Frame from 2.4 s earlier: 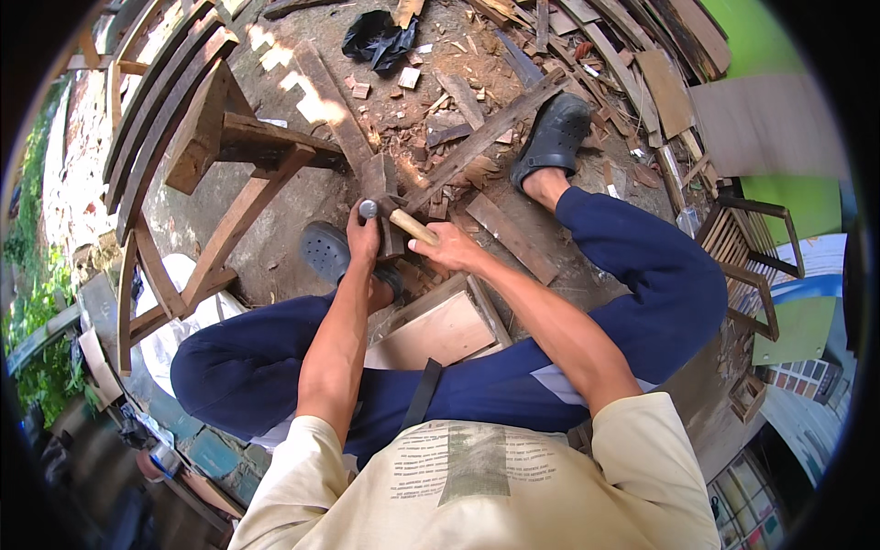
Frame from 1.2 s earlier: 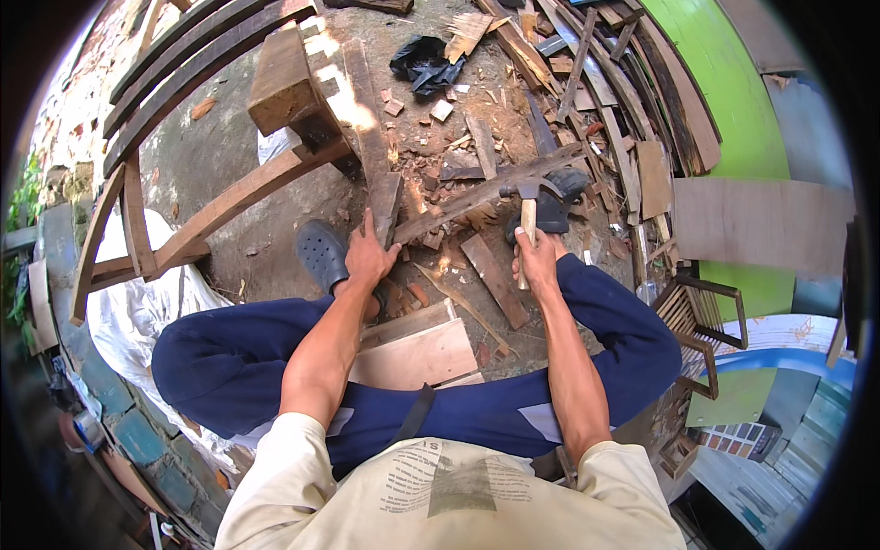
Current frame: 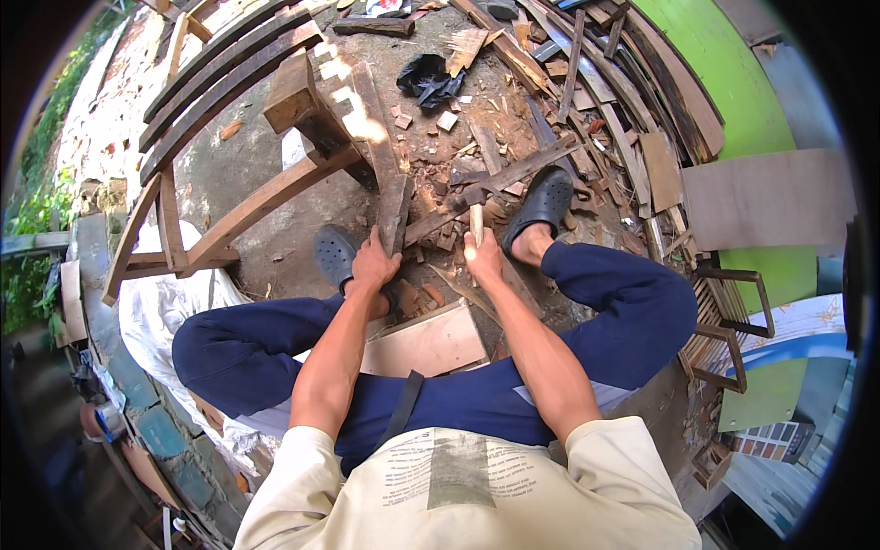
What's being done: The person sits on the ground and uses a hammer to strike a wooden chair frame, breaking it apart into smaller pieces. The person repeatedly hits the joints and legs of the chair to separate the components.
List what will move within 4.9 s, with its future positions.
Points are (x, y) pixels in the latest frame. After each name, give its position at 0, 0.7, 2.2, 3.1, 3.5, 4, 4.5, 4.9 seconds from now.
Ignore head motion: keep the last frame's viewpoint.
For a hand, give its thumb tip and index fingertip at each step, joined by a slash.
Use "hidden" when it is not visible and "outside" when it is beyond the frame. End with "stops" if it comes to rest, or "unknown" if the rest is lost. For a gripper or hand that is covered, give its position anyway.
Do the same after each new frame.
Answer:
claw hammer with wooden handle: (476, 220) (481, 252) (510, 210) (517, 174) (473, 152) (470, 186) (466, 170) (475, 160)
long dark wooden beam: (490, 188) (490, 188) (394, 173) (304, 155) (321, 167) (307, 160) (302, 173) (304, 177)
short dark wooden piece: (393, 214) (392, 218) (342, 219) stops
left hand: (398, 256)/(370, 227) (397, 256)/(360, 250) (273, 205)/(295, 203) (176, 212)/(191, 189) (207, 207)/(219, 188) (204, 218)/(212, 197) (209, 233)/(214, 208) (210, 248)/(218, 221)
right hand: (468, 233)/(476, 235) (470, 255)/(466, 254) (498, 226)/(513, 223) (498, 198)/(514, 189) (461, 175)/(472, 171) (463, 210)/(476, 204) (452, 188)/(465, 170) (449, 182)/(459, 166)

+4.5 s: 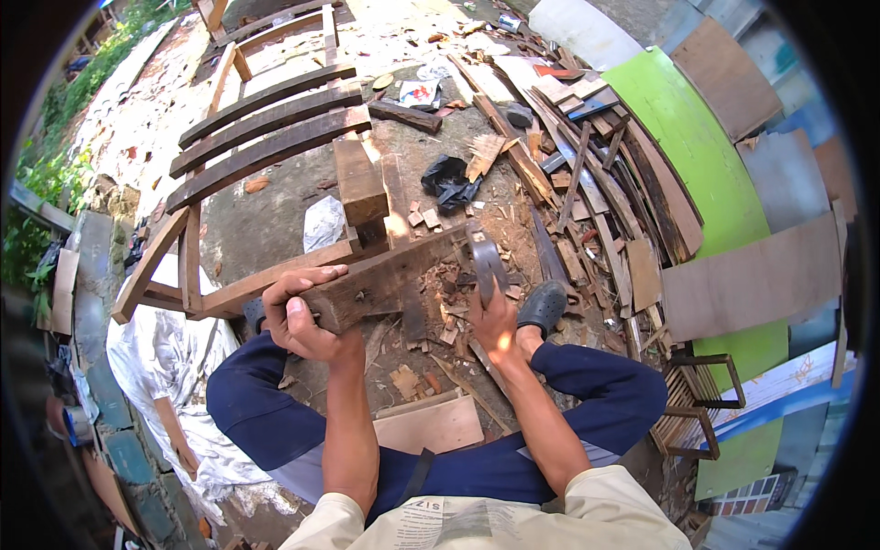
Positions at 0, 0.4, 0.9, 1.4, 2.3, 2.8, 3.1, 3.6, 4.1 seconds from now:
claw hammer with wooden handle: (488, 279) (503, 275) (489, 277) (494, 288) (489, 287) (524, 300) (514, 307) (490, 310) (427, 323)
long dark wooden beam: (389, 274) (391, 278) (395, 282) (387, 274) (373, 273) (373, 302) (357, 300) (346, 299) (340, 296)
left hand: (292, 303)/(299, 281) (290, 316)/(298, 292) (295, 323)/(302, 301) (265, 316)/(271, 292) (214, 319)/(232, 311) (176, 334)/(197, 323) (182, 319)/(199, 303) (188, 300)/(206, 288) (186, 307)/(205, 288)
right hand: (475, 293)/(488, 279) (479, 291)/(489, 279) (472, 294)/(482, 288) (481, 302)/(491, 298) (487, 285)/(480, 291) (524, 291)/(514, 299) (510, 301)/(503, 310) (475, 308)/(478, 318) (420, 344)/(426, 335)

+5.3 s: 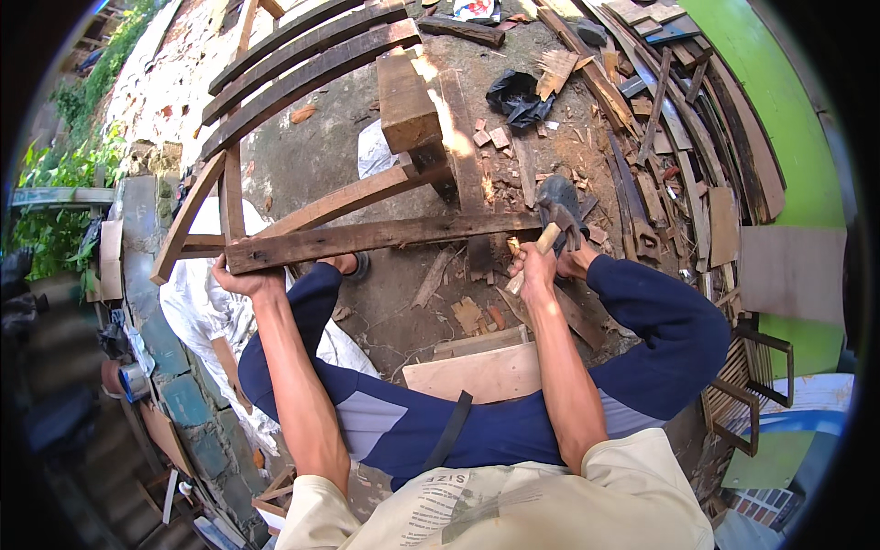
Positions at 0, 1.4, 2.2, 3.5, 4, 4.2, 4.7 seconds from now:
claw hammer with wooden handle: (546, 242) (552, 266) (578, 246) (576, 267) (433, 281) (473, 270) (488, 260)
long dark wooden beam: (385, 234) (420, 259) (408, 242) (384, 237) (373, 229) (374, 234) (368, 243)
left hand: (218, 257)/(237, 240) (286, 207)/(329, 193) (280, 206)/(314, 192) (218, 254)/(230, 240) (218, 257)/(229, 245) (218, 259)/(230, 244) (212, 265)/(223, 248)
right hand: (515, 246)/(521, 247) (546, 297)/(574, 266) (556, 285)/(581, 249) (576, 267)/(566, 265) (445, 298)/(446, 290) (476, 279)/(471, 281) (486, 261)/(482, 267)

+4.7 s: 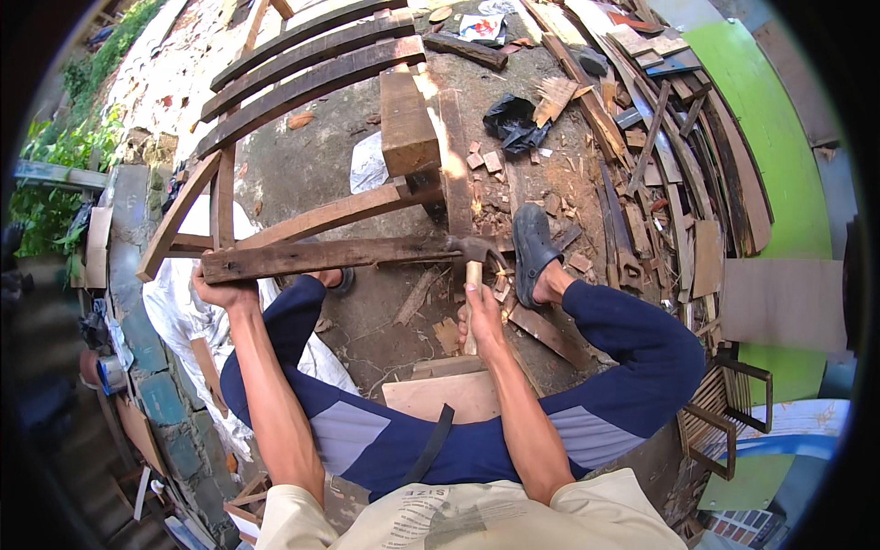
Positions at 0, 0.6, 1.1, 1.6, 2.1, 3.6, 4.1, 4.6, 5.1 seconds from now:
claw hammer with wooden handle: (473, 278) (502, 266) (508, 256) (493, 279) (596, 276) (526, 262) (519, 251) (520, 260) (515, 274)
long dark wooden beam: (355, 253) (347, 245) (344, 246) (339, 239) (401, 249) (397, 235) (393, 235) (378, 233) (365, 234)
left hand: (197, 263)/(209, 246) (193, 263)/(205, 247) (191, 263)/(204, 246) (185, 242)/(203, 222) (257, 178)/(295, 168) (260, 171)/(291, 161) (263, 178)/(292, 166) (247, 181)/(276, 168) (224, 193)/(252, 175)
right hand: (471, 278)/(466, 284) (496, 265)/(489, 272) (492, 257)/(491, 263) (480, 302)/(496, 285) (545, 303)/(592, 264) (519, 301)/(546, 259) (518, 286)/(543, 243) (520, 288)/(538, 252) (506, 298)/(529, 270)

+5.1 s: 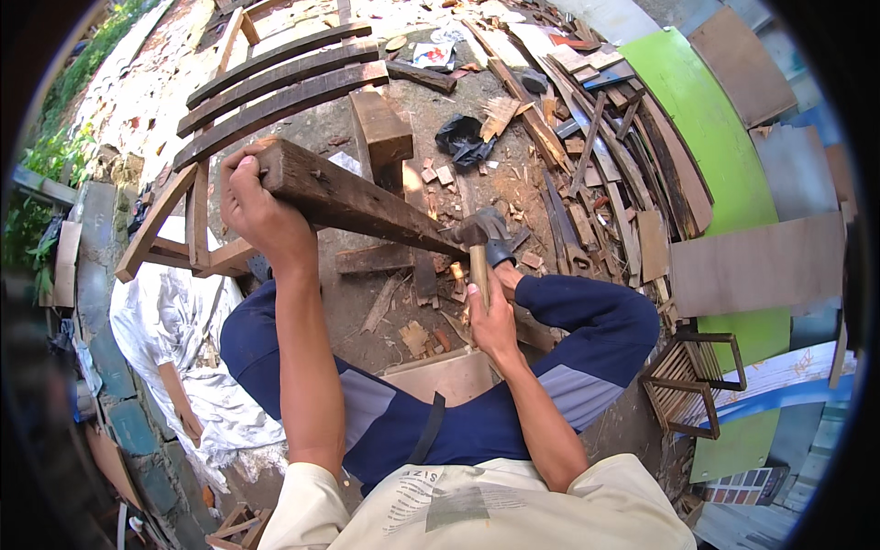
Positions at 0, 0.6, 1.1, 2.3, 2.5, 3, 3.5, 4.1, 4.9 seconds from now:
claw hammer with wooden handle: (477, 263) (533, 258) (480, 263) (522, 251) (525, 247) (498, 248) (497, 244) (473, 242) (586, 227)
long dark wooden beam: (360, 205) (327, 238) (315, 249) (339, 249) (336, 257) (331, 253) (330, 249) (330, 239) (402, 182)
left hand: (242, 164)/(267, 152) (178, 234)/(194, 218) (165, 253)/(180, 242) (195, 259)/(212, 242) (192, 272)/(207, 255) (188, 269)/(204, 246) (188, 259)/(201, 244) (187, 240)/(202, 224) (336, 122)/(350, 124)
right hand: (472, 284)/(489, 259) (537, 257)/(520, 255) (478, 266)/(461, 272) (524, 253)/(510, 261) (521, 248)/(507, 257) (487, 250)/(481, 262) (484, 247)/(480, 258) (460, 253)/(461, 263) (543, 250)/(561, 229)

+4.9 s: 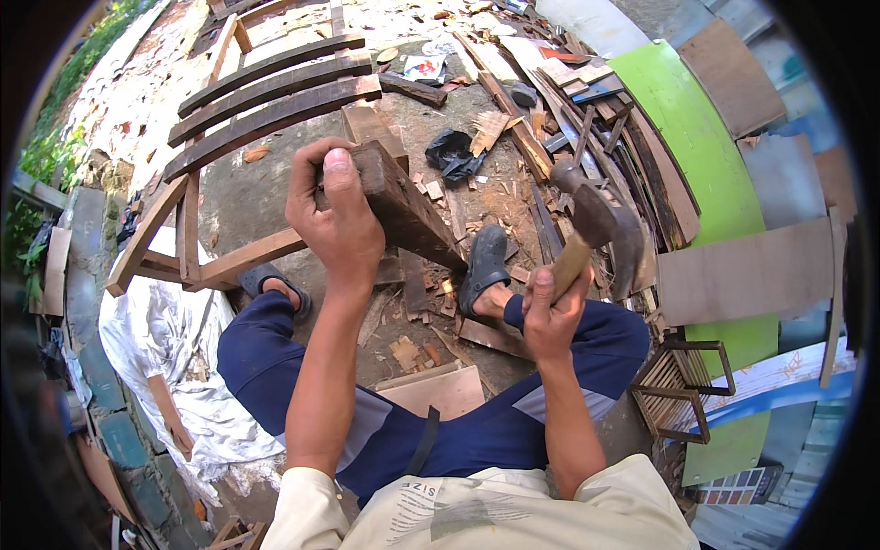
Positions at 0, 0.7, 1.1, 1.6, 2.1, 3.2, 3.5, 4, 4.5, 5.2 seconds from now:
claw hammer with wooden handle: (577, 250) (489, 270) (550, 215) (507, 234) (482, 256) (453, 286) (478, 302) (508, 276) (481, 275) (490, 276)
long dark wooden beam: (403, 212) (417, 214) (401, 217) (410, 218) (401, 217) (355, 240) (341, 260) (328, 277) (321, 278) (324, 271)
left hand: (338, 149)/(351, 151) (347, 159)/(362, 153) (325, 173)/(339, 163) (322, 174)/(337, 164) (301, 180)/(321, 168) (225, 216)/(241, 197) (186, 262)/(201, 247) (178, 296)/(192, 281) (175, 296)/(189, 278) (171, 282)/(185, 266)
right hand: (536, 274)/(553, 252) (485, 290)/(500, 269) (513, 254)/(532, 233) (494, 264)/(501, 265) (477, 281)/(486, 286) (450, 305)/(462, 303) (475, 307)/(470, 318) (509, 277)/(494, 281) (473, 273)/(465, 284) (462, 283)/(470, 284)

